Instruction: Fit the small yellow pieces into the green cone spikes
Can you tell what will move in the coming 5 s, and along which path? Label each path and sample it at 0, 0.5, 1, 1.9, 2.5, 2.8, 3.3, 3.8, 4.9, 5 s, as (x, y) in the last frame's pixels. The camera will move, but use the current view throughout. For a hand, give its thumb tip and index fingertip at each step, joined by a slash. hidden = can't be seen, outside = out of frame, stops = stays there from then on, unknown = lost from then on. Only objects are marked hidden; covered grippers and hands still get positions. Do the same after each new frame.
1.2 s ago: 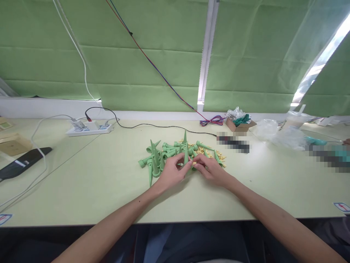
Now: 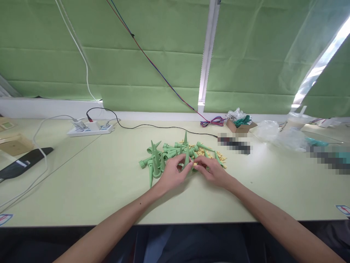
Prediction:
left hand: (193, 162)/(192, 166) (193, 163)/(192, 166) (192, 162)/(191, 166) (192, 159)/(193, 155) (193, 160)/(194, 158) (196, 161)/(196, 161) (196, 163)/(194, 164) (197, 165)/(192, 167) stops
right hand: (196, 166)/(194, 167) (196, 166)/(195, 169) (196, 165)/(196, 169) (202, 157)/(203, 167) (201, 157)/(204, 167) (201, 157)/(202, 165) (198, 160)/(197, 163) stops

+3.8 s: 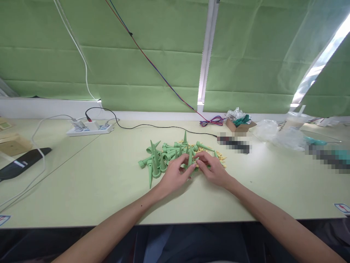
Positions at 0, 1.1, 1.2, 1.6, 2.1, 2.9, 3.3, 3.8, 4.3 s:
green cone spike: (190, 159) (191, 161) (191, 161) (193, 162) (195, 167) (207, 136) (203, 138) (199, 137) (199, 136)
left hand: (196, 164)/(191, 167) (196, 166)/(191, 169) (196, 166)/(192, 169) (197, 167)/(192, 171) (199, 172)/(199, 173) (200, 179)/(199, 184) (200, 182)/(199, 186) (200, 182)/(200, 188) (201, 183)/(200, 190)
right hand: (198, 161)/(195, 161) (197, 161)/(196, 163) (197, 161)/(195, 162) (199, 160)/(197, 160) (198, 162)/(199, 165) (210, 130)/(212, 135) (205, 131)/(206, 135) (200, 130)/(200, 134) (201, 133)/(201, 131)

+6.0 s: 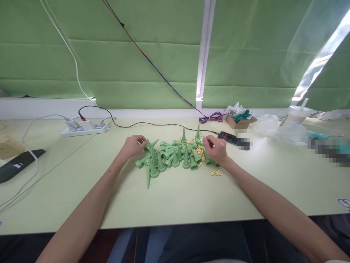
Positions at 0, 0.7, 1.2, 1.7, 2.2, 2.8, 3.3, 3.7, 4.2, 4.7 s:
green cone spike: (150, 146) (150, 145) (143, 128) (184, 145) (196, 164) (195, 167) stops
left hand: (148, 142)/(146, 144) (155, 146)/(151, 149) (144, 133)/(143, 134) (182, 153)/(181, 148) (196, 170)/(198, 165) (197, 174)/(188, 177) stops
right hand: (204, 138)/(205, 145) (205, 137)/(205, 144) (209, 133)/(210, 141) (201, 142)/(203, 149) (200, 148)/(198, 148) (198, 151)/(197, 155) (199, 153)/(195, 155) (202, 148)/(196, 148) (201, 150)/(197, 153) (202, 146)/(197, 147)

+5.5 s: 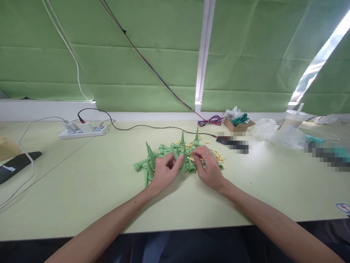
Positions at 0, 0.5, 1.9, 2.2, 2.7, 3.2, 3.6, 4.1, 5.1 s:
green cone spike: (176, 156) (178, 157) (177, 155) (177, 156) (178, 157) (181, 159) (183, 162) (186, 162) (187, 162)
left hand: (182, 157)/(170, 168) (184, 159)/(174, 169) (183, 157)/(175, 168) (184, 157)/(180, 166) (185, 159)/(181, 167) (187, 163)/(185, 163) (187, 166)/(187, 163) (187, 168)/(191, 161) (183, 161)/(183, 161)
right hand: (197, 156)/(191, 157) (193, 159)/(187, 160) (191, 160)/(188, 158) (190, 162)/(185, 159) (190, 161)/(185, 161) (192, 159)/(188, 164) (191, 160)/(190, 164) (193, 158)/(197, 167) (195, 156)/(195, 162)

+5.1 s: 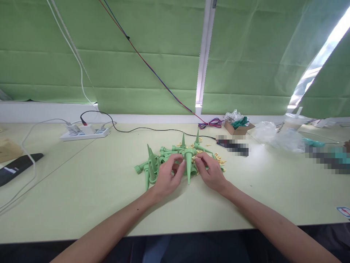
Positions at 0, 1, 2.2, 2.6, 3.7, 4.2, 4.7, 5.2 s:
left hand: (184, 163)/(184, 163) (191, 168)/(185, 173) (183, 157)/(184, 178) (185, 161)/(182, 177) (190, 167)/(191, 163) (189, 168)/(188, 171) (185, 163)/(184, 162) (186, 162)/(183, 176)
right hand: (197, 159)/(196, 164) (198, 160)/(201, 170) (195, 164)/(194, 169) (195, 163)/(195, 168) (196, 161)/(203, 170) (196, 160)/(204, 170) (200, 157)/(203, 167) (196, 161)/(195, 168)

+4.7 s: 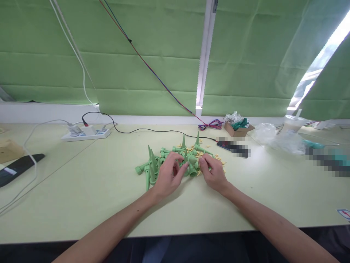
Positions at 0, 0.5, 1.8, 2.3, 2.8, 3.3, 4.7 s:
green cone spike: (190, 161) (190, 169) (192, 166) (193, 159) (188, 167) (191, 164) (186, 162)
left hand: (186, 165)/(185, 164) (187, 163)/(183, 177) (190, 170)/(191, 168) (186, 163)/(186, 171) (184, 159)/(182, 176) (188, 166)/(188, 170) (186, 165)/(186, 157)
right hand: (200, 158)/(204, 169) (196, 162)/(196, 169) (198, 161)/(205, 172) (203, 160)/(202, 167) (196, 164)/(195, 169) (197, 161)/(198, 169) (199, 159)/(202, 168)

